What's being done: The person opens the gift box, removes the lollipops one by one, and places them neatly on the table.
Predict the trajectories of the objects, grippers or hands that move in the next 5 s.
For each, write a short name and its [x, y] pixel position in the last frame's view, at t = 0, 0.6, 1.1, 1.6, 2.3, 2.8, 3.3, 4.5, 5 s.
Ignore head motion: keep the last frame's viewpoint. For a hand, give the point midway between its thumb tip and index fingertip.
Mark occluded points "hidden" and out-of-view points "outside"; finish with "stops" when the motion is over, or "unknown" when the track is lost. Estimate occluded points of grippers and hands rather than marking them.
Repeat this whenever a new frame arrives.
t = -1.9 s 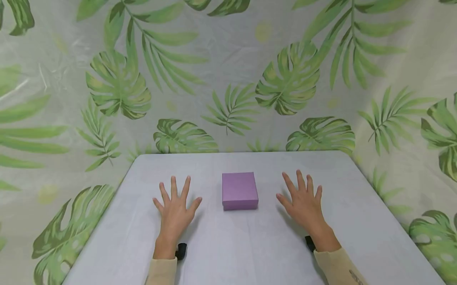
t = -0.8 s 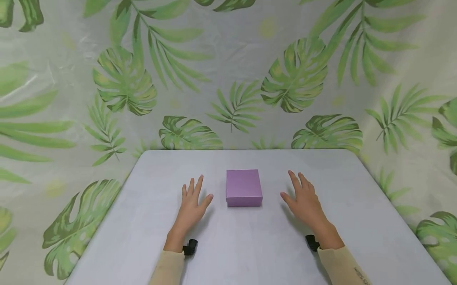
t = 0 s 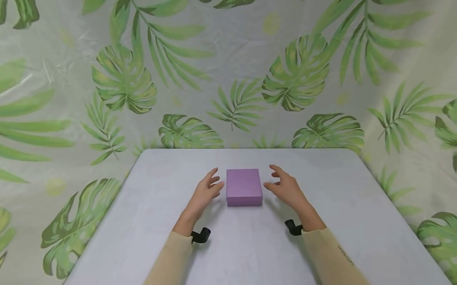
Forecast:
purple gift box lid: [243, 184] [243, 184] [244, 184] [243, 182] [243, 177] [238, 174] [231, 171] [202, 180] [192, 187]
left hand: [224, 174] [230, 182] [231, 183] [231, 182] [230, 177] [225, 172] [216, 168] [185, 179] [178, 188]
right hand: [270, 174] [263, 179] [261, 182] [261, 180] [261, 174] [259, 170] [252, 168] [223, 174] [209, 185]

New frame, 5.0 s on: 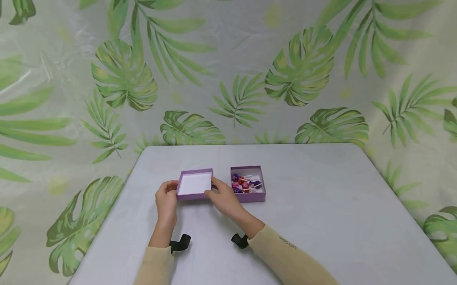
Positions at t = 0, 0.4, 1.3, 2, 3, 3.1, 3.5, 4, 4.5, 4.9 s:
purple lollipop: [257, 184] [257, 184] [257, 184] hidden hidden hidden [253, 180] [263, 172] [270, 174] [269, 177]
left hand: [181, 186] [180, 190] [187, 180] [225, 179] [235, 182] stops
right hand: [212, 183] [210, 187] [212, 185] [237, 173] [245, 176] [246, 174] [253, 168] [270, 162] [278, 163] [278, 168]

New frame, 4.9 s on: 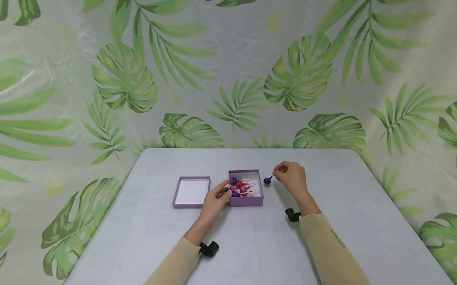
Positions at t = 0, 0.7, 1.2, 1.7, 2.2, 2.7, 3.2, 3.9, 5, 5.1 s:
right hand: [276, 171] [280, 178] [280, 183] [281, 185] [274, 173] [257, 179] [250, 187] [249, 189] [253, 181] [253, 180]

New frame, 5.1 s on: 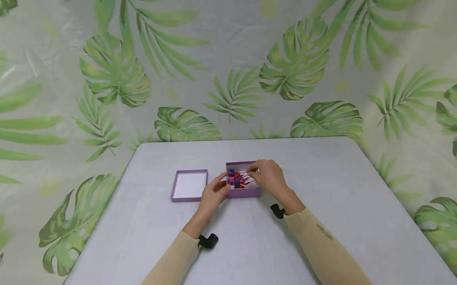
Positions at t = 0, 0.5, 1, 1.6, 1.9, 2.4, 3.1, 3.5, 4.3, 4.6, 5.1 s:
purple lollipop: [236, 182] [243, 174] [254, 174] [264, 176] [264, 180] [265, 185] stops
right hand: [251, 173] [257, 165] [269, 166] [279, 167] [280, 172] [281, 177] [285, 182] [285, 182] [271, 173] [261, 172] [248, 180]

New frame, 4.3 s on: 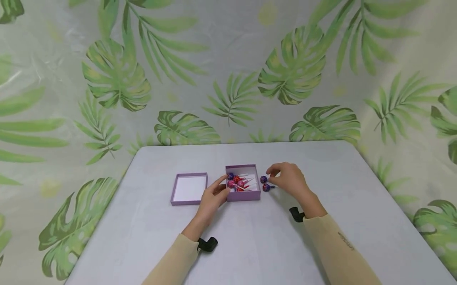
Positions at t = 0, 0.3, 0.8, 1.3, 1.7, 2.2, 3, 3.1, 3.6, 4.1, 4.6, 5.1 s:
pink lollipop: [231, 184] [231, 184] [231, 184] [231, 184] [231, 184] [231, 186] [243, 177] [245, 176] [254, 169] [261, 168] [262, 173] [263, 175]
right hand: [270, 176] [260, 175] [247, 183] [245, 186] [246, 184] [246, 183] [260, 174] [262, 172] [271, 167] [278, 167] [279, 170] [280, 171]

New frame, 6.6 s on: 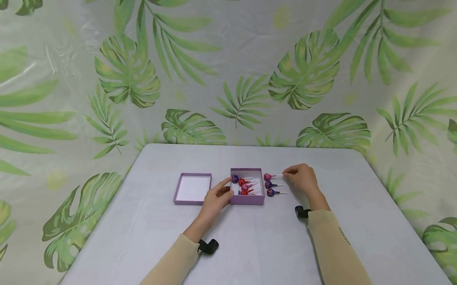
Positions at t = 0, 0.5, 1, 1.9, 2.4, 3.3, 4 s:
red lollipop: [244, 192] [244, 192] [244, 192] [244, 192] [244, 192] [246, 187] [260, 185]
right hand: [287, 173] [290, 168] [270, 172] [256, 187] [256, 189] [260, 181] [273, 182]

